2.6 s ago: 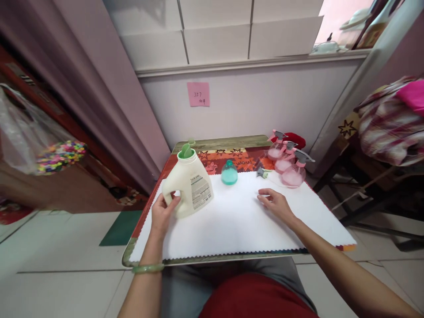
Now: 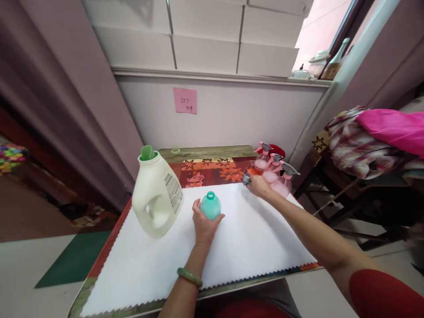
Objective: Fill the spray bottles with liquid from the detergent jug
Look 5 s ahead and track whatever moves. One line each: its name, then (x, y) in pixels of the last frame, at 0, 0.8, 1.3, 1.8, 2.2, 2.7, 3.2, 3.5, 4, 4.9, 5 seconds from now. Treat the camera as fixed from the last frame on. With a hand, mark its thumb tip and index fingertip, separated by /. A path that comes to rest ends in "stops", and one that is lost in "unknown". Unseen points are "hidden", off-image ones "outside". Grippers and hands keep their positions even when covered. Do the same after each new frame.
teal spray bottle: (211, 206) (211, 207) (210, 208) (214, 213) (213, 213) (214, 212) (213, 215) (212, 216) (215, 215) (215, 210) (215, 211)
grey and green spray head: (246, 179) (228, 153) (213, 177) (221, 176) (224, 179) (228, 179) (231, 182) (231, 184) (233, 185) stops
left hand: (222, 214)/(200, 200) (222, 216)/(202, 203) (222, 217)/(202, 202) (211, 216)/(210, 206) (195, 207)/(218, 208) (197, 206)/(221, 210) (195, 207)/(223, 216) (196, 207)/(223, 224) (200, 211)/(217, 215) (207, 212)/(211, 204) (200, 206)/(218, 208)
right hand: (243, 182)/(245, 181) (226, 162)/(227, 160) (210, 186)/(212, 182) (220, 184)/(219, 184) (224, 185)/(220, 183) (228, 184)/(223, 184) (228, 188)/(221, 187) (228, 189)/(224, 192) (231, 184)/(225, 191) stops

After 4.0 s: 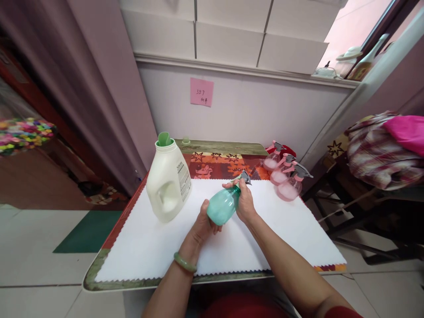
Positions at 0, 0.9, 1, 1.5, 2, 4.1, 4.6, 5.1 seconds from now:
teal spray bottle: (223, 206) (224, 201) (223, 202) (229, 202) (229, 204) hidden (265, 183) (264, 179)
grey and green spray head: (244, 178) (248, 180) (246, 177) (251, 183) (251, 180) hidden (269, 166) (267, 164)
left hand: (208, 200)/(224, 206) (215, 202)/(218, 195) (209, 196)/(225, 200) (233, 217)/(219, 196) (226, 209)/(218, 199) unknown

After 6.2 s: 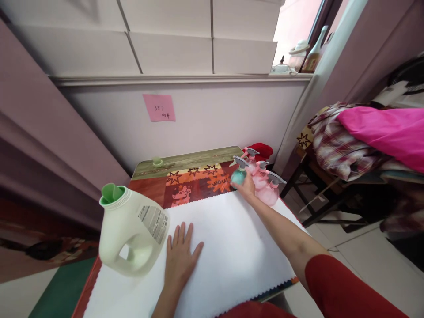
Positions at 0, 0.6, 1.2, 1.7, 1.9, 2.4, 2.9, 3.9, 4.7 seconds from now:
left hand: (198, 242)/(191, 225) (196, 239)/(188, 224) (224, 253)/(216, 222) unknown
right hand: (233, 182)/(245, 170) (228, 247)/(226, 226) (228, 200)/(211, 187) (218, 234)/(205, 206) (209, 224)/(213, 194) (232, 242)/(229, 219) (236, 226)/(229, 224) (225, 230)/(225, 211) (224, 189)/(221, 166)

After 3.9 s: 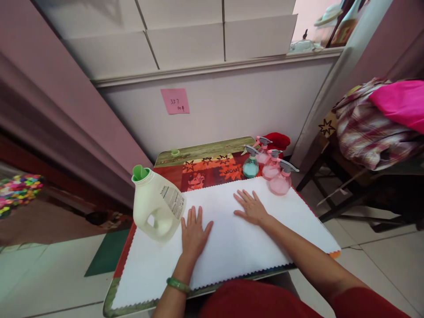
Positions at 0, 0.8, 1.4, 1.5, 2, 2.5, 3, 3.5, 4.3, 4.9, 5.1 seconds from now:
white detergent jug: (158, 203) (158, 203) (158, 203) (158, 203) (158, 203) (158, 203) (158, 203) (158, 203) (196, 193) (196, 196) (197, 192)
left hand: (209, 222)/(200, 208) (209, 184)/(201, 159) (215, 200)/(206, 181) (214, 210)/(209, 195) (213, 214)/(208, 202) (213, 214)/(203, 203) (213, 223)/(204, 209) (157, 228)/(136, 226) (228, 192)/(219, 183) (193, 211)/(167, 194) (198, 208)/(191, 192)
right hand: (234, 213)/(234, 196) (231, 174)/(228, 151) (223, 192)/(224, 171) (221, 205)/(221, 186) (233, 201)/(239, 187) (219, 204)/(222, 190) (231, 213)/(236, 196) (240, 219)/(244, 205) stops

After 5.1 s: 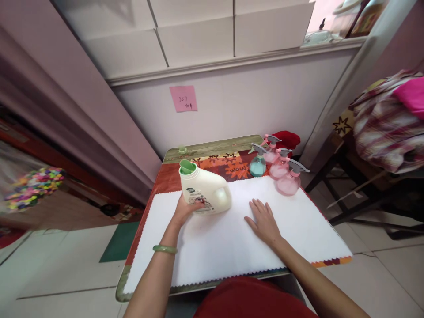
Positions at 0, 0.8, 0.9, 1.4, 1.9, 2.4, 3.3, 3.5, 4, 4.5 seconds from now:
white detergent jug: (203, 189) (214, 180) stops
pink spray bottle: (288, 183) (288, 183) (288, 183) (288, 183) (288, 183) (255, 206) (235, 224) (234, 226) (233, 223) (231, 222)
grey and pink spray head: (297, 166) (297, 166) (297, 166) (297, 166) (299, 167) (257, 173) (206, 189) (204, 190) (199, 188) (204, 189)
left hand: (205, 204)/(198, 188) (207, 204)/(196, 187) (196, 206)/(184, 195) (187, 209)/(176, 202) (184, 211)/(175, 205) (228, 210)/(226, 197) (220, 194)/(229, 196) (220, 195)/(229, 199) (212, 193)/(223, 196) (217, 193)/(227, 193)
right hand: (247, 217)/(249, 203) (246, 216)/(248, 203) (246, 216)/(248, 202) (284, 190)/(303, 186) (279, 182)/(299, 178) (252, 219)/(259, 190) (247, 207)/(221, 229) (248, 211)/(222, 224) (248, 204)/(219, 224) (251, 217)/(223, 217)

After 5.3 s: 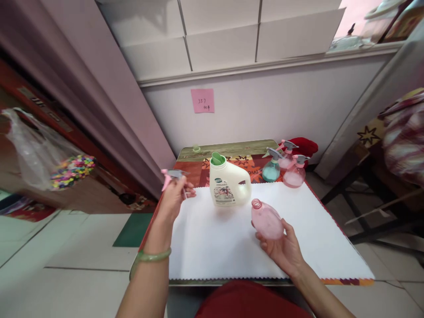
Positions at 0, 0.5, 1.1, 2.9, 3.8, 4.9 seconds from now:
pink spray bottle: (267, 221) (274, 220) (275, 170) (250, 144) (253, 141) (252, 139)
grey and pink spray head: (172, 176) (194, 193) stops
left hand: (187, 176)/(184, 182) (194, 192)/(190, 191) (208, 207)/(209, 205) stops
right hand: (277, 219)/(263, 216) (286, 219)/(269, 213) (289, 162)/(276, 160) (250, 135)/(252, 131) (251, 130)/(255, 127) (250, 130)/(255, 126)

